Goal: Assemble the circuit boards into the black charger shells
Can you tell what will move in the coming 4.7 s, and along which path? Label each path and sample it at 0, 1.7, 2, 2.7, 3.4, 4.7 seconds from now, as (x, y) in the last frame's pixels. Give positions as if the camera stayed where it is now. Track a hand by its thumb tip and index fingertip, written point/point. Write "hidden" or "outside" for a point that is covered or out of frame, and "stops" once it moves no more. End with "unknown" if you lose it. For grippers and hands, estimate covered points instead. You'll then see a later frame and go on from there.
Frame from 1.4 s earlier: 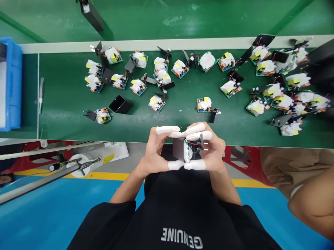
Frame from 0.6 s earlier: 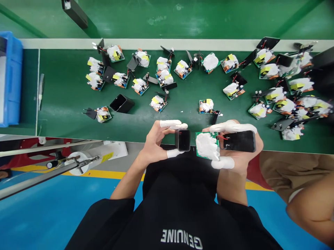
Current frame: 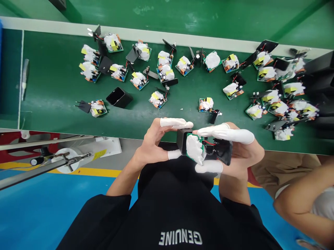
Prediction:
black charger shell: (182, 141) (190, 142) (188, 139) (186, 137) hidden hidden
circuit board with plug cap: (195, 148) (191, 143) (187, 139) (184, 136) hidden hidden
left hand: (185, 158)/(176, 124) (192, 161)/(185, 124) (191, 155)/(184, 124) (190, 158)/(172, 120) unknown
right hand: (195, 171)/(220, 134) (187, 164)/(198, 130) unknown

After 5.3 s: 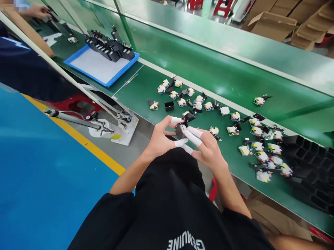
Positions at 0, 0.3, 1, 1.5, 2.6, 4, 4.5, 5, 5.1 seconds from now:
black charger shell: (181, 131) (180, 122) (175, 122) (189, 132) (200, 142) (196, 145) (190, 142) (194, 143) (193, 143)
left hand: (188, 142)/(182, 124) (175, 132)/(176, 119) (168, 123)/(169, 121) (183, 134)/(184, 131) (198, 144)/(191, 139) (195, 147)/(188, 142) (191, 139)/(183, 132) (193, 141)/(187, 135) (192, 141)/(186, 135)
right hand: (188, 144)/(185, 135) (179, 131)/(187, 117) (175, 124)/(181, 122) (191, 135)/(196, 130) (205, 144)/(203, 145) (202, 145)/(200, 149) (187, 147)/(190, 147) (195, 146)/(194, 149) (193, 146)/(194, 148)

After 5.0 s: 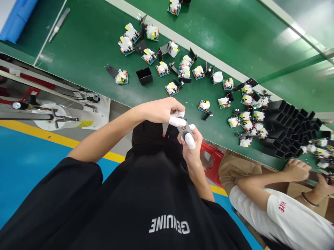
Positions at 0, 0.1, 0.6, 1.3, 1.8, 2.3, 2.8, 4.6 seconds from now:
black charger shell: (185, 130) (183, 130) (177, 109) (179, 111) (185, 111) (186, 112) (187, 104) (142, 85)
left hand: (183, 128)/(175, 121) (182, 128)/(174, 121) (178, 116)/(176, 105) (180, 117)/(178, 104) (180, 115)/(178, 106) (178, 119)/(177, 106) (170, 114)/(169, 104) (113, 95)/(110, 88)
right hand: (186, 133)/(184, 134) (184, 133)/(184, 132) (179, 118)/(178, 114) (186, 106)/(180, 105) (183, 111)/(182, 109) (180, 112)/(180, 108) (181, 105)/(182, 102) (81, 61)/(96, 52)

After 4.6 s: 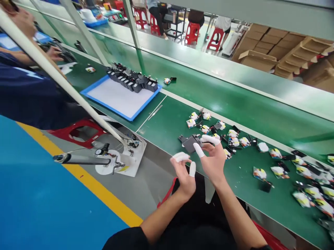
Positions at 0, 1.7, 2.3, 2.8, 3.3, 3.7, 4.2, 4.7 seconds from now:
black charger shell: (191, 144) hidden hidden (148, 92) stops
circuit board with plug cap: (167, 81) hidden (180, 66) (254, 162) (284, 201) (293, 215) (292, 202) (284, 199)

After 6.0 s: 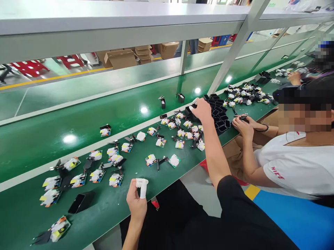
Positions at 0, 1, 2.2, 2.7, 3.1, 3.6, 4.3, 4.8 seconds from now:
circuit board with plug cap: (174, 161) (174, 161) hidden (175, 160) (166, 171) (160, 180) (159, 185) (164, 195)
black charger shell: hidden hidden (130, 174) (133, 191) (152, 189) (145, 198) (141, 210) (137, 213)
bunch of black charger shells: (192, 111) (190, 109) (138, 161) (139, 157) stops
left hand: (144, 181)/(145, 184) (145, 184)/(145, 185) (147, 177)/(129, 175) (144, 190)/(128, 185) (162, 186)/(158, 181) (157, 192)/(150, 188) (152, 217)/(144, 200) (152, 224)/(137, 203)
right hand: (191, 108)/(193, 105) (190, 111)/(194, 110) (133, 168)/(136, 162) (171, 164)/(173, 154) (169, 174)/(163, 164) (151, 189)/(162, 175) (159, 198)/(159, 174) (163, 215)/(163, 181)

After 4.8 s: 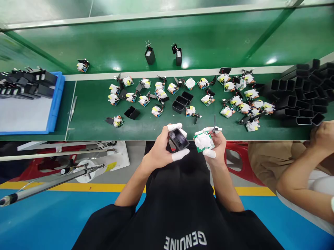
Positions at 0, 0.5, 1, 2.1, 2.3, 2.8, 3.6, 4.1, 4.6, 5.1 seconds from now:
circuit board with plug cap: (204, 142) (193, 138) (187, 151) (183, 148) (182, 147) (168, 144) hidden hidden hidden hidden
black charger shell: (178, 140) (176, 138) (178, 147) (178, 148) (177, 146) (173, 149) (150, 141) (158, 139) (159, 140) (165, 137)
left hand: (188, 153)/(180, 133) (184, 147)/(176, 129) (188, 156)/(179, 133) (192, 160)/(181, 133) (189, 158)/(181, 133) (176, 155)/(175, 133) (147, 150)/(148, 142) (154, 147)/(150, 135) (158, 147)/(149, 138) (163, 144)/(156, 137)
right hand: (202, 154)/(206, 131) (189, 146)/(200, 130) (181, 167)/(193, 145) (178, 157)/(189, 145) (177, 157)/(187, 145) (174, 158)/(176, 137) (156, 143)/(152, 130) (163, 142)/(162, 128) (165, 142)/(163, 128) (168, 137)/(168, 125)

